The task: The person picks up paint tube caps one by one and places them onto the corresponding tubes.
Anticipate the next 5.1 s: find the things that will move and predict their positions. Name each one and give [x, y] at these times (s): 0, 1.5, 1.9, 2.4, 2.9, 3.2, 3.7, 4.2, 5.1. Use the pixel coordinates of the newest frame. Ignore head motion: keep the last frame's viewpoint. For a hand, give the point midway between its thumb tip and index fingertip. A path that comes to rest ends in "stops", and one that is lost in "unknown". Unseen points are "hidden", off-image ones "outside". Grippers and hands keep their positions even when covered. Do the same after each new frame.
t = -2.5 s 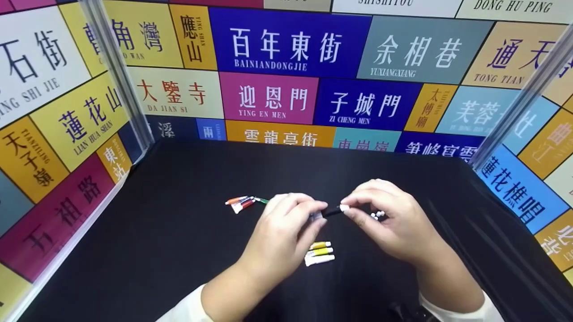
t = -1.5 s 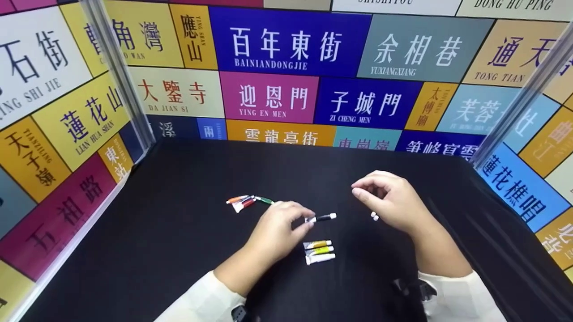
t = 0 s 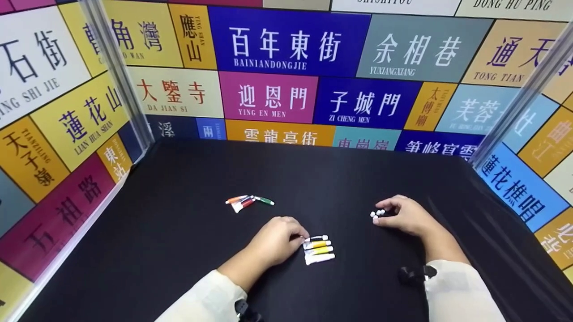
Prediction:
small white tube cap: [382, 211] [383, 211] [385, 207] [387, 203] [386, 202] [386, 201] [386, 198] [383, 192] [379, 183]
left hand: [310, 233] [278, 204] [258, 196] [250, 196] [243, 193] [242, 195] [238, 191] [239, 186] [242, 184]
right hand: [381, 210] [387, 207] [389, 203] [392, 198] [392, 198] [391, 198] [391, 195] [388, 188] [384, 180]

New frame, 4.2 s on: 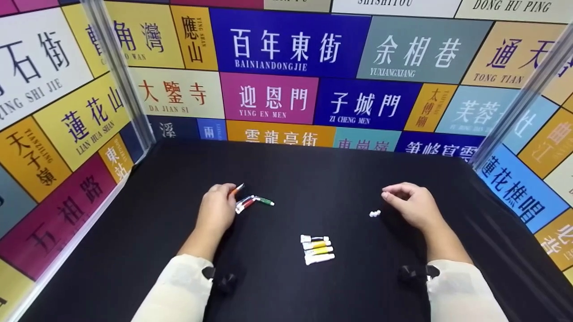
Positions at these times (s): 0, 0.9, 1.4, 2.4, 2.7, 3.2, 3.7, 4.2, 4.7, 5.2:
orange paint tube: [235, 191] [236, 188] [242, 188] [254, 192] [258, 192] [264, 192] [273, 194] [289, 196] [302, 203] [308, 207]
small white tube cap: [383, 192] [379, 184] [376, 184] [370, 183] [369, 183] [368, 184] [366, 188] [361, 193] [355, 199] [346, 205]
left hand: [240, 186] [242, 185] [250, 187] [266, 190] [271, 188] [277, 186] [288, 188] [302, 192] [314, 200] [321, 205]
right hand: [388, 189] [384, 181] [380, 180] [375, 180] [375, 181] [373, 182] [370, 185] [365, 191] [359, 197] [350, 203]

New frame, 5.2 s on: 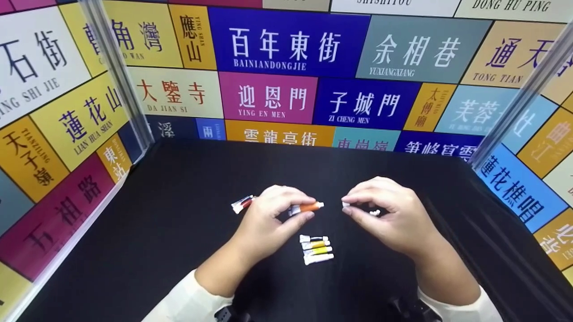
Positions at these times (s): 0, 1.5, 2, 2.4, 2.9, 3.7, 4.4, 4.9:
orange paint tube: [307, 207] [317, 219] [318, 217] [314, 213] [317, 216] [319, 220] [322, 210] [322, 209]
small white tube cap: [346, 205] [333, 216] [334, 214] [330, 210] [334, 214] hidden hidden [338, 206]
left hand: [320, 205] [332, 217] [330, 214] [328, 211] [330, 214] [332, 217] [325, 207] [321, 208]
right hand: [349, 203] [340, 214] [345, 203] [343, 208] [337, 212] [339, 216] [342, 207] [344, 201]

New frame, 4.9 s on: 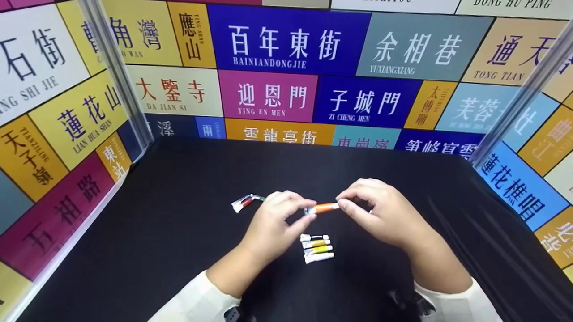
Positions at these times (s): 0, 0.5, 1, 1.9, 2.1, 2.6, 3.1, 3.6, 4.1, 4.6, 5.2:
orange paint tube: [322, 207] [311, 223] [310, 229] [311, 233] stops
small white tube cap: [338, 205] [324, 222] [321, 229] stops
small white tube cap: hidden hidden [378, 211] [378, 211] [379, 211] [377, 211] [377, 211] [377, 209] [377, 201] [378, 196] [375, 190]
left hand: [321, 207] [312, 219] [310, 226] [308, 229] [309, 228] [306, 225] [282, 203] [259, 195] [251, 195] stops
right hand: [344, 200] [357, 189] [373, 193] [378, 210] [379, 210] [381, 210] [383, 209] [385, 204] [383, 197] [383, 193] [380, 187]

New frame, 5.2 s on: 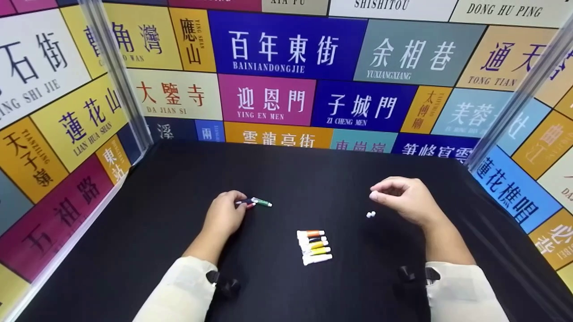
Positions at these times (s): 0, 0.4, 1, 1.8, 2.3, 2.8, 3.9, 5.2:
dark blue paint tube: [244, 201] [244, 197] [252, 184] [274, 185] [286, 190] [300, 193] [323, 217] [330, 223]
small white tube cap: [372, 192] [370, 190] [371, 184] [370, 185] [370, 189] [368, 196] [358, 210] [348, 222]
left hand: [252, 198] [252, 191] [261, 179] [282, 180] [297, 184] [309, 190] [333, 213] [339, 219]
right hand: [377, 190] [376, 188] [375, 182] [373, 183] [373, 187] [373, 194] [363, 208] [354, 219]

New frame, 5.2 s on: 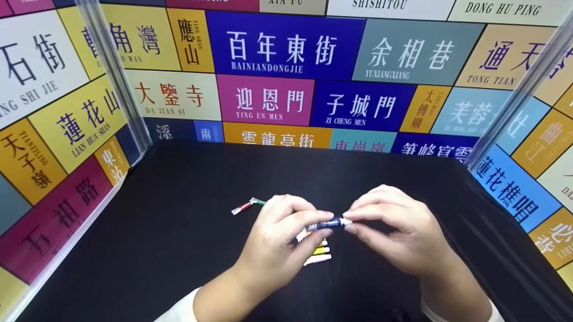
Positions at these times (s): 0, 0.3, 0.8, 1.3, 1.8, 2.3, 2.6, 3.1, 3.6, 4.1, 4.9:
dark blue paint tube: [327, 224] [327, 225] [328, 226] [322, 222] [325, 224] [328, 227] [324, 223] [325, 224] [324, 216] [324, 207] [314, 218]
small white tube cap: [346, 222] [347, 222] [348, 224] [343, 219] [345, 222] [345, 225] [345, 220] [345, 221] [342, 212] [341, 205] [327, 216]
left hand: [337, 219] [338, 220] [339, 221] [336, 218] [337, 219] [340, 222] [337, 220] [337, 221] [331, 212] [322, 206] [312, 216]
right hand: [352, 219] [350, 220] [356, 217] [353, 221] [349, 219] [349, 221] [349, 220] [349, 218] [344, 210] [343, 202] [353, 190]

